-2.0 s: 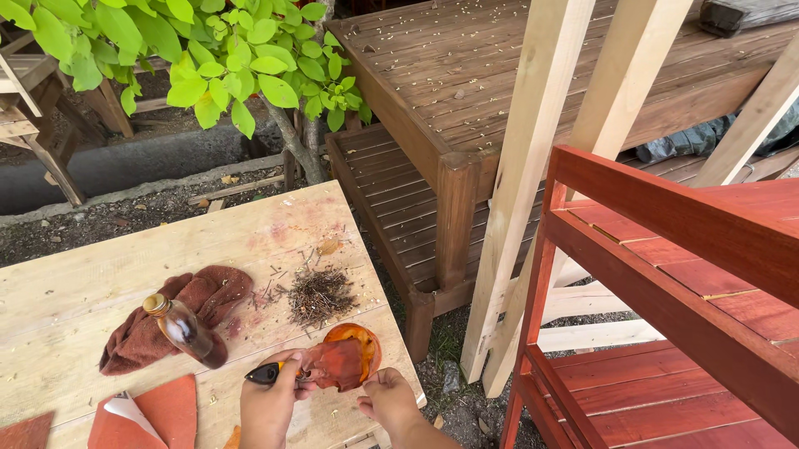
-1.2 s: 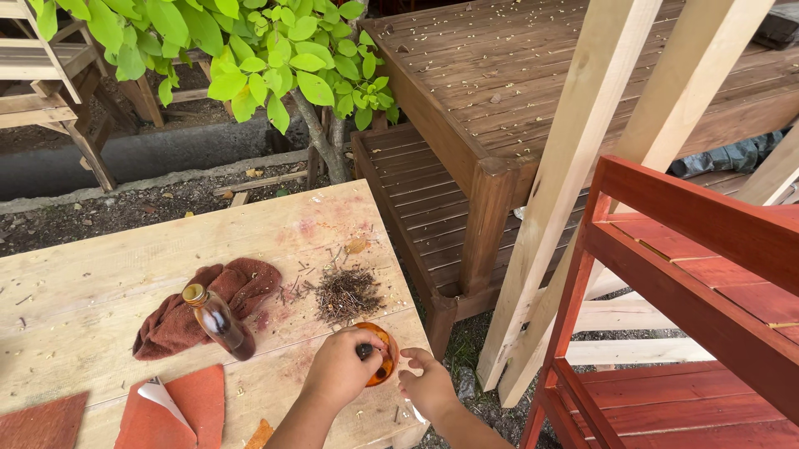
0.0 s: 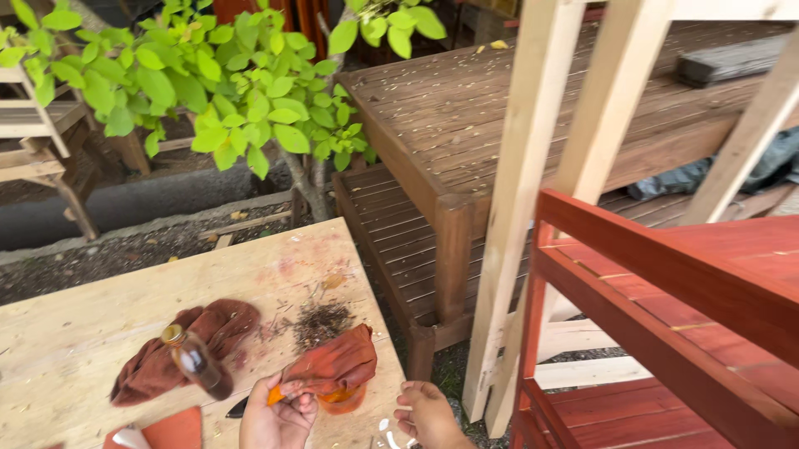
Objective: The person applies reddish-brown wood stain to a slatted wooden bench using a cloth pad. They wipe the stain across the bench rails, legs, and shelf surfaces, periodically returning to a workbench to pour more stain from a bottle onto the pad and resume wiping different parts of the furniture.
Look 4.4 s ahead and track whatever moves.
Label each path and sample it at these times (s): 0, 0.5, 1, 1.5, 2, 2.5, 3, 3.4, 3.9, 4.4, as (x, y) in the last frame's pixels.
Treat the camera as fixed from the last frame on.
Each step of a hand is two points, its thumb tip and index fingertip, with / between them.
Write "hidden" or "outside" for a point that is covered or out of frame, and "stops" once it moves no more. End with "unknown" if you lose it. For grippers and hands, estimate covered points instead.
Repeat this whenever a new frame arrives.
cloth-wrapped brush with black and yellow handle: (312, 373) (572, 416) outside outside outside outside outside outside outside outside
left hand: (274, 374)/(289, 386) (513, 392)/(545, 389) outside outside outside outside outside outside outside outside
right hand: (406, 393)/(404, 389) outside outside outside outside outside outside outside outside outside

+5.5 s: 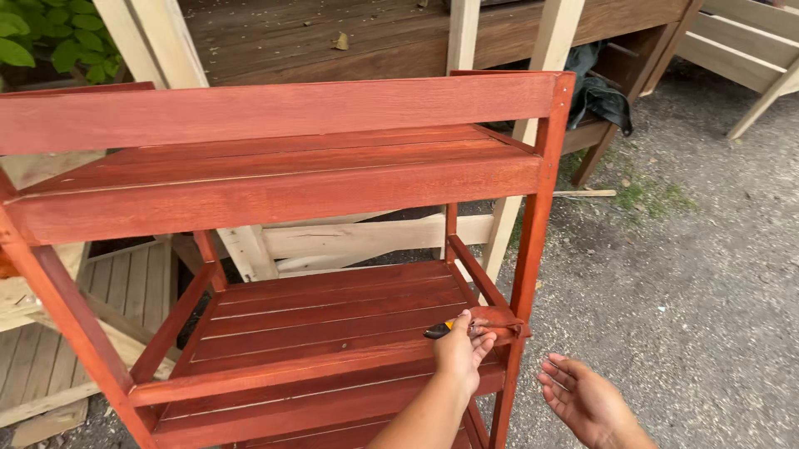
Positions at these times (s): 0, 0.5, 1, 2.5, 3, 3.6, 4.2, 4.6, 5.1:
cloth-wrapped brush with black and yellow handle: (482, 326) (318, 329) (101, 282) (75, 294) (96, 312) (90, 288) (104, 346) (80, 304) (97, 315)
left hand: (462, 312)/(470, 320) (318, 332)/(313, 314) (135, 345)/(125, 318) (106, 331)/(97, 319) (122, 323)/(111, 311) (109, 307)/(103, 293) (106, 397)/(118, 361) (100, 369)/(103, 335) (120, 372)/(122, 349)
right hand: (563, 361)/(547, 359) (466, 336)/(457, 338) (342, 334)/(338, 338) (272, 301)/(267, 302) (267, 299)/(262, 301) (261, 306)/(256, 308) (261, 309)/(257, 311) (262, 316)/(258, 316) (268, 315)/(265, 316)

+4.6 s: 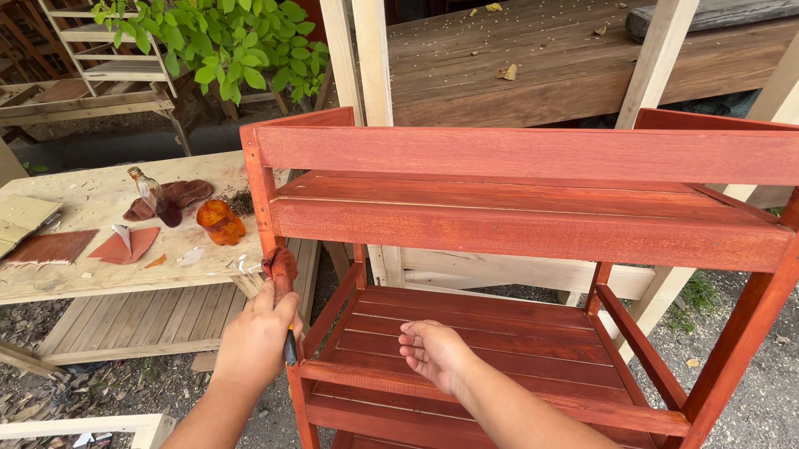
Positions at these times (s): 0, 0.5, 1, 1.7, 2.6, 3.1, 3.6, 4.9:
cloth-wrapped brush with black and yellow handle: (283, 284) (291, 295) (289, 292) (293, 355) (293, 300) (314, 423) (322, 406) (333, 403)
left hand: (288, 340)/(293, 313) (299, 346)/(303, 327) (291, 343)/(296, 321) (279, 399)/(298, 368) (292, 351)/(304, 323) outside outside/(334, 437) (337, 434)/(348, 424)
right hand: (409, 328)/(405, 327) (414, 328)/(411, 328) (415, 331)/(412, 331) (411, 334)/(407, 333) (413, 349)/(409, 348) (416, 356)/(409, 355) (438, 354)/(433, 352) (431, 359)/(426, 356)

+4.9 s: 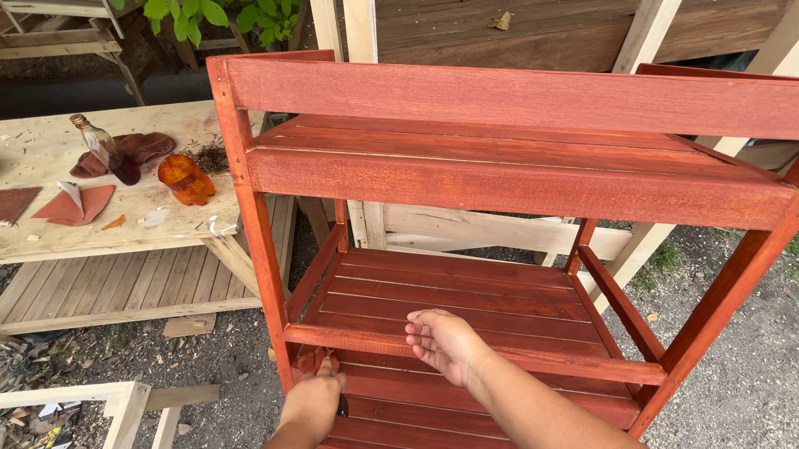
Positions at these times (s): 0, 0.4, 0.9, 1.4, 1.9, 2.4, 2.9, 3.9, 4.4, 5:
cloth-wrapped brush with black and yellow handle: (317, 364) (304, 362) (312, 367) (422, 397) (465, 410) (501, 412) (418, 360) outside outside (69, 122)
left hand: (322, 394)/(332, 384) (316, 395)/(315, 385) (308, 398)/(324, 381) (399, 431)/(411, 422) (459, 411)/(460, 396) (486, 404)/(487, 397) (397, 360)/(401, 345) outside outside (49, 119)/(56, 116)
right hand: (418, 319)/(413, 316) (411, 323)/(405, 320) (431, 328)/(427, 328) (487, 390)/(487, 391) (594, 435)/(592, 434) (642, 416)/(636, 414) (530, 357)/(524, 355) (118, 303)/(118, 309) (153, 224)/(155, 226) (197, 122)/(196, 125)

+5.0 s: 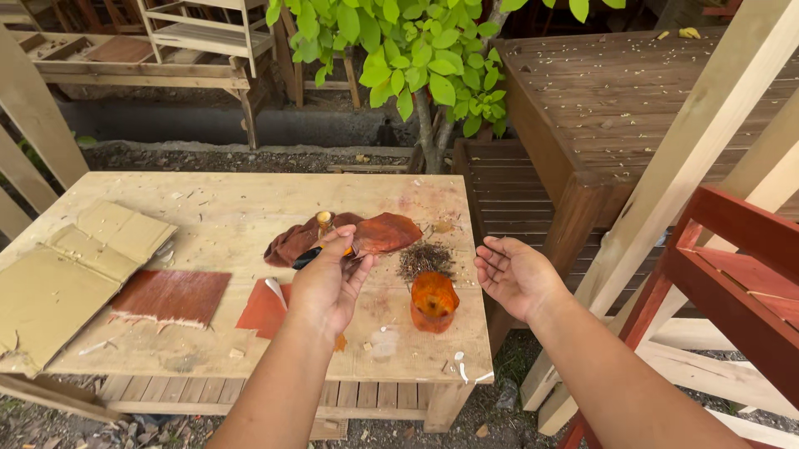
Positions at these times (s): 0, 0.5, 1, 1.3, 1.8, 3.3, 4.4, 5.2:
cloth-wrapped brush with black and yellow handle: (365, 239) (397, 194) (399, 190) (424, 241) (432, 310) (413, 294) (680, 357) (720, 364)
left hand: (345, 236)/(349, 230) (384, 187)/(386, 182) (390, 181)/(394, 181) (422, 243)/(419, 236) (428, 318)/(429, 309) (369, 312)/(376, 303) (671, 379)/(664, 350) (707, 387)/(714, 379)
right hand: (493, 245)/(488, 246) (493, 202)/(491, 206) (490, 197)/(487, 200) (487, 246)/(480, 247) (445, 338)/(446, 321) (426, 305)/(431, 304) (696, 435)/(678, 422) outside

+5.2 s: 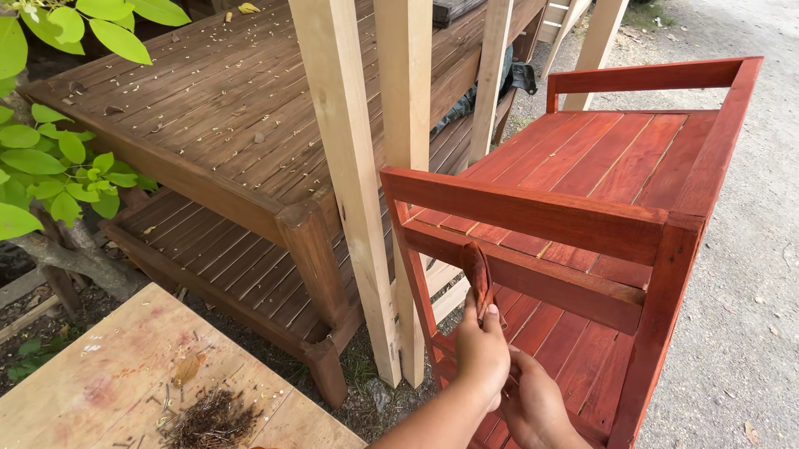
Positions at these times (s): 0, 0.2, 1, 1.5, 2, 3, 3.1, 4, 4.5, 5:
cloth-wrapped brush with black and yellow handle: (481, 284) (462, 277) (546, 328) (554, 322) (488, 292) (560, 316) (560, 316) (537, 303) (388, 259) (501, 313)
left hand: (491, 310)/(484, 294) (471, 291)/(460, 276) (560, 356)/(543, 332) (524, 334)/(508, 337) (472, 303)/(458, 310) (529, 315)/(509, 328) (531, 315)/(511, 326) (516, 306)/(498, 316) (388, 272)/(381, 287) (492, 327)/(475, 334)
right hand: (515, 353)/(498, 350) (529, 366)/(515, 363) (578, 384)/(565, 380) (571, 376)/(564, 376) (576, 423)/(569, 412) (588, 397)/(577, 391) (580, 391)/(570, 384) (561, 373)/(552, 371) (567, 384)/(554, 381) (518, 365)/(513, 361)

